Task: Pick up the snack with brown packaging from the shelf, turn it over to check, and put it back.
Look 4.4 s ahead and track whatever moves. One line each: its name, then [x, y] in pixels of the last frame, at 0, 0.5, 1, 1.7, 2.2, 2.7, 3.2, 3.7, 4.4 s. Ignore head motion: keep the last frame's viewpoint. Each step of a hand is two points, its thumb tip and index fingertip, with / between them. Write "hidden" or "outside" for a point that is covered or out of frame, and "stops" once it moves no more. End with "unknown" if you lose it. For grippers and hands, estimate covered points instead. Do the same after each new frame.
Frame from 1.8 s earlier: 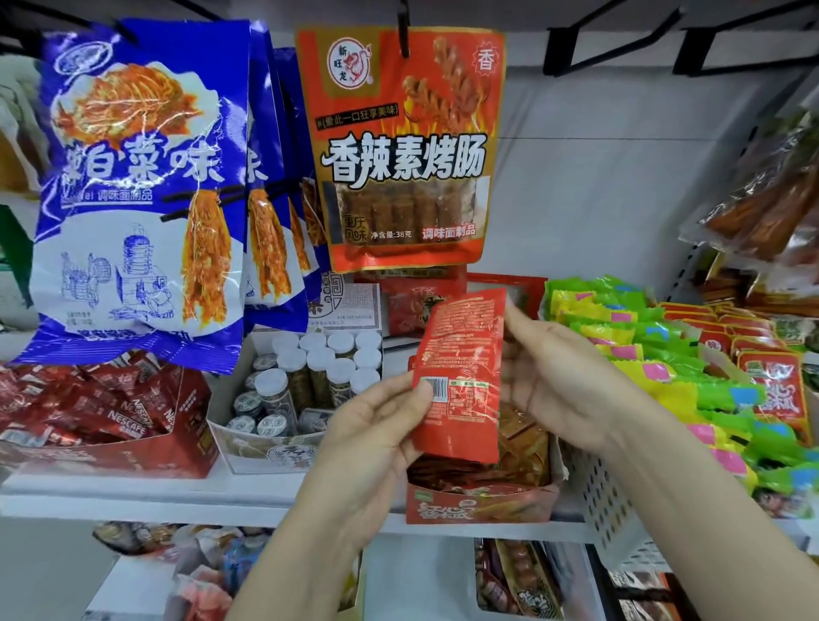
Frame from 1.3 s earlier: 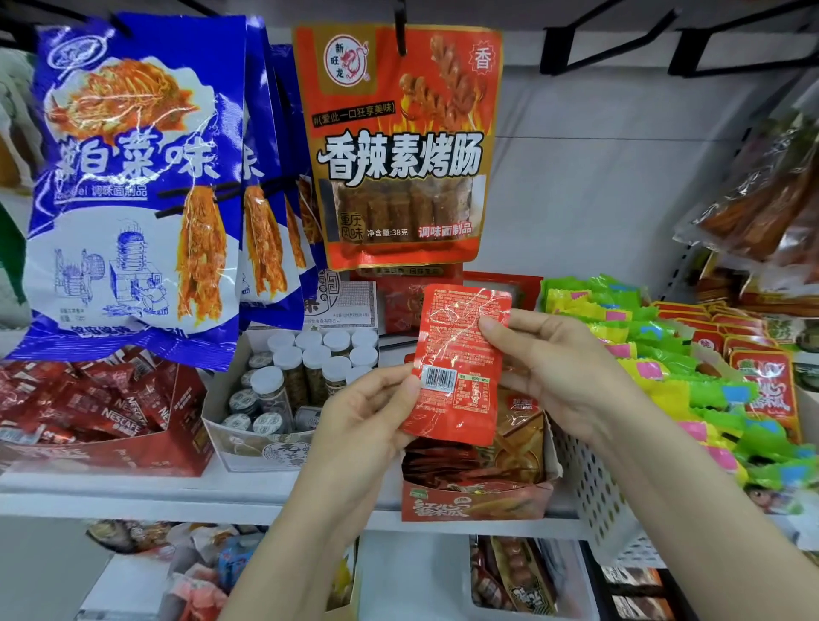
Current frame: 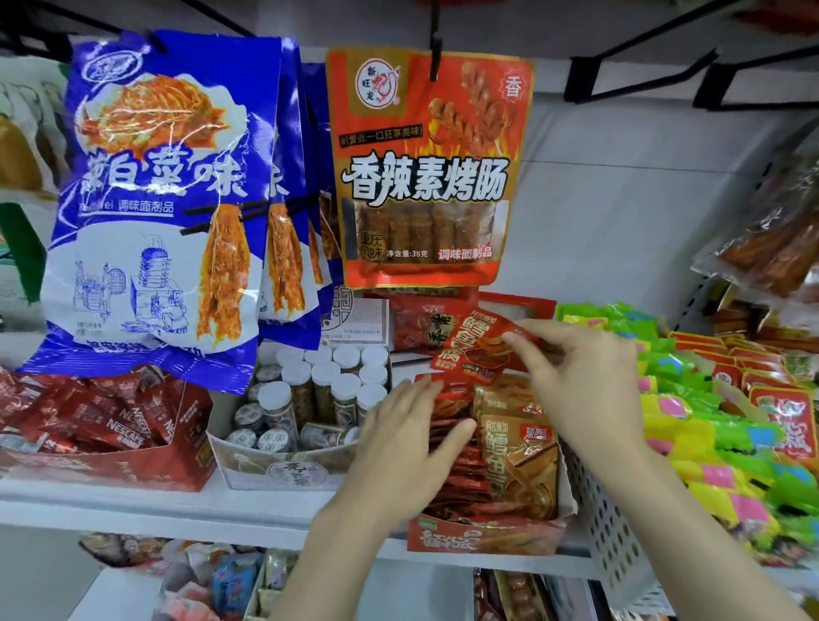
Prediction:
red fish tofu snack packet: [479, 346] [463, 372] [453, 348] [442, 400] [448, 415] hidden hidden hidden hidden
red fish tofu snack packet: hidden hidden hidden hidden hidden [435, 389] [487, 341] [511, 357] [501, 382]
left hand: [471, 416]/[443, 370] [460, 441]/[446, 411] [456, 455]/[440, 419] [451, 451]/[441, 427] [456, 450]/[442, 421] [454, 439]/[449, 401] [453, 419]/[452, 415] [406, 411]/[413, 379] [460, 438]/[480, 422]
right hand: [509, 333]/[512, 324] [479, 348]/[476, 342] [483, 322]/[482, 312] [446, 383]/[448, 392] [461, 404]/[435, 414] [442, 399]/[437, 394] [497, 323]/[495, 307] [530, 338]/[533, 323] [534, 325]/[526, 335]

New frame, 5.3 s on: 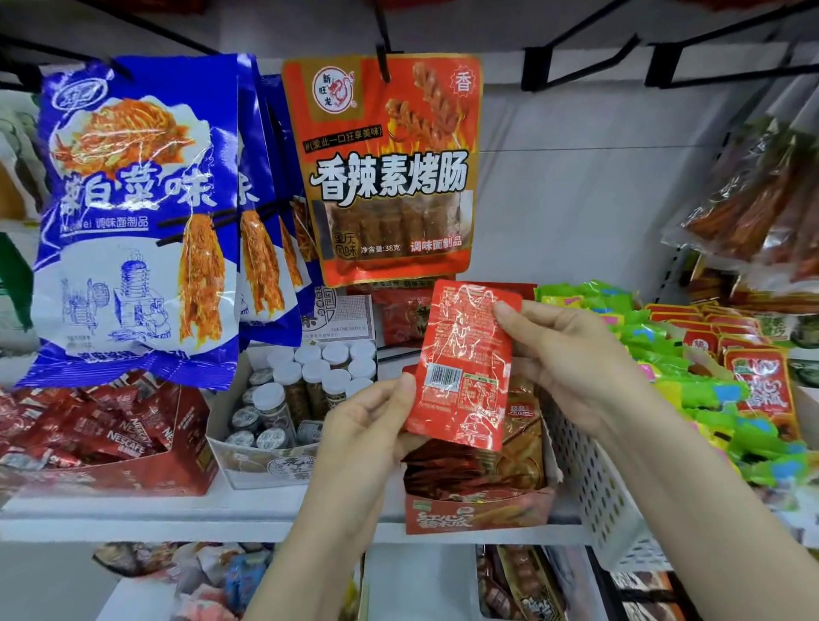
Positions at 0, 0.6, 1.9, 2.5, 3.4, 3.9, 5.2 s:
red fish tofu snack packet: [465, 365] [478, 379] [429, 374] [439, 401] hidden hidden hidden
red fish tofu snack packet: [419, 378] [419, 378] [419, 378] [419, 378] [418, 380] [414, 339] [477, 353]
left hand: [417, 378]/[442, 377] [437, 388]/[445, 392] [431, 416]/[434, 390] [440, 421]/[442, 398] [442, 415]/[433, 406] [445, 418]/[434, 408] [420, 375]/[447, 358]
right hand: [493, 309]/[473, 316] [518, 276]/[464, 313] [441, 354]/[437, 357] [446, 385]/[413, 388] [437, 372]/[436, 360] [441, 317]/[453, 312] [497, 295]/[492, 298]

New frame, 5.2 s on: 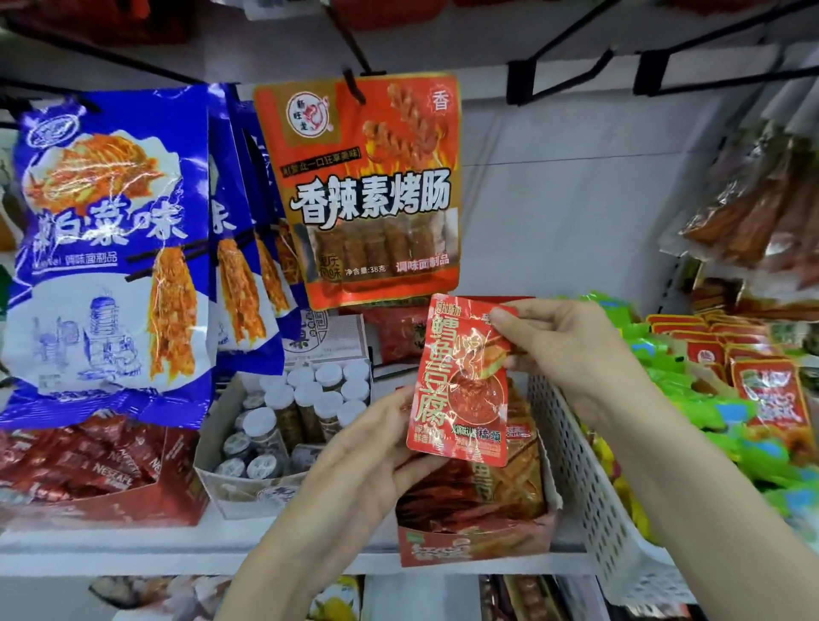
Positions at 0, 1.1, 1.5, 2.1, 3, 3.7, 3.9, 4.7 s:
red fish tofu snack packet: [462, 379] [435, 375] [449, 390] [437, 367] hidden hidden hidden hidden
red fish tofu snack packet: hidden hidden hidden [410, 399] [410, 399] [416, 352] [444, 343] [468, 385]
left hand: [404, 403]/[434, 382] [361, 376]/[427, 393] [425, 411]/[426, 409] [445, 424]/[437, 411] [432, 428]/[415, 435] [434, 436]/[419, 431] [436, 430]/[420, 423] [437, 436]/[454, 418]
right hand: [485, 314]/[481, 317] [460, 325]/[445, 323] [488, 287]/[449, 328] [464, 348]/[456, 336] [427, 378]/[419, 374] [447, 328]/[450, 323] [490, 316]/[496, 313] [491, 323]/[498, 320]

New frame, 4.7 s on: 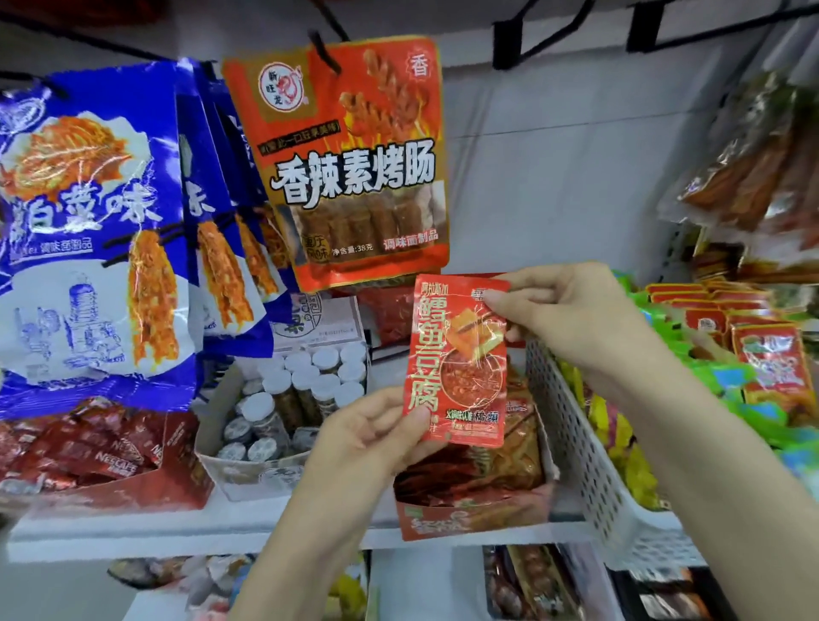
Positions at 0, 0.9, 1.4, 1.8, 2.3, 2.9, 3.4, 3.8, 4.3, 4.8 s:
red fish tofu snack packet: [458, 360] [417, 390] [412, 378] [423, 387] [422, 330] [404, 363] [414, 380] hidden hidden hidden
row of red snack packets: [438, 476] [438, 476] [438, 476] [438, 476] [438, 476] [438, 476] [438, 476] [438, 476] [424, 438] [418, 445]
left hand: [429, 411]/[446, 394] [391, 383]/[399, 404] [402, 377]/[457, 385] [411, 397]/[412, 397] [444, 415]/[432, 383] [441, 433]/[419, 386] [435, 429]/[410, 382] [479, 432]/[461, 363] [439, 486]/[460, 472] [420, 508]/[429, 489]
right hand: [482, 297]/[487, 294] [434, 316]/[430, 317] [445, 303]/[426, 294] [452, 312]/[434, 323] [450, 316]/[440, 302] [412, 330]/[398, 327] [443, 361]/[415, 369] [486, 339]/[466, 339] [460, 491]/[454, 461] [447, 512]/[437, 496]

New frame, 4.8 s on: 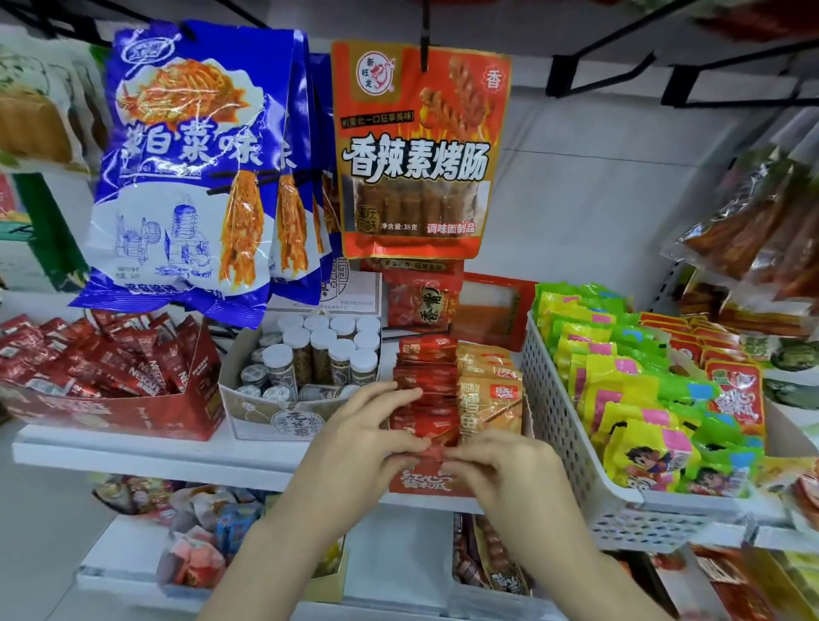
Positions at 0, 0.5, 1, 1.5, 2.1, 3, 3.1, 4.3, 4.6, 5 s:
row of red snack packets: [426, 407] [426, 401] [431, 397] [426, 387] [428, 382] [418, 395] [421, 397] [425, 398] [428, 396] [426, 367]
left hand: [418, 463]/[430, 447] [406, 406]/[412, 365] [427, 404]/[413, 344] [425, 391]/[407, 346] [423, 410]/[417, 363] [404, 411]/[397, 392] [419, 416]/[408, 383] [430, 455]/[425, 376] [442, 470]/[440, 384] [436, 459]/[421, 389]
right hand: [444, 467]/[437, 452] [444, 393]/[442, 393] [445, 369]/[445, 362] [412, 357]/[423, 300] [410, 361]/[406, 327] [402, 377]/[416, 331] [398, 361]/[417, 329] [492, 382]/[476, 362] [514, 381]/[500, 370] [522, 359]/[521, 355]

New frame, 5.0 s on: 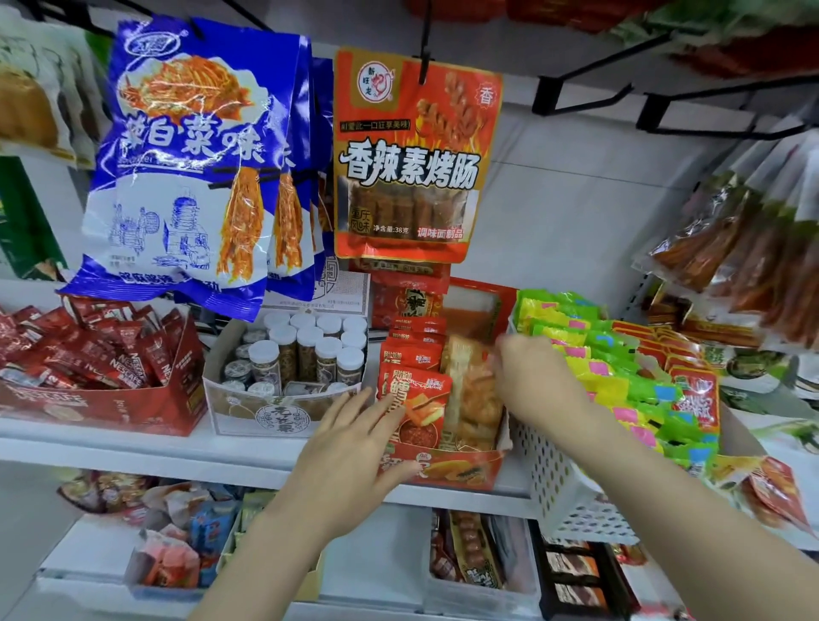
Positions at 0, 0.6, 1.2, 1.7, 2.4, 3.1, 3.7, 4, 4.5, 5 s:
brown fish tofu snack packet: [473, 393] [467, 394] [457, 393] [459, 375] [466, 357] [475, 418] [467, 421] [471, 428] [501, 416] [501, 416]
brown fish tofu snack packet: hidden hidden [491, 411] [491, 411] [491, 411] [491, 411] [474, 394] [477, 372] [506, 338] [491, 343]
left hand: [421, 455]/[407, 387] [443, 428]/[452, 418] [437, 402]/[456, 401] [418, 384]/[436, 380] [422, 395]/[422, 377] [446, 411]/[448, 410] [435, 434]/[435, 411] [444, 448]/[447, 429] [433, 377]/[455, 374] [395, 352]/[456, 371]
right hand: [504, 361]/[503, 357] [484, 339]/[479, 352] [462, 331]/[437, 335] [477, 335]/[471, 340] [482, 346]/[483, 342] [495, 338]/[484, 347] [472, 391]/[477, 380] [478, 347]/[485, 346] [512, 301]/[519, 298] [493, 303]/[493, 302]

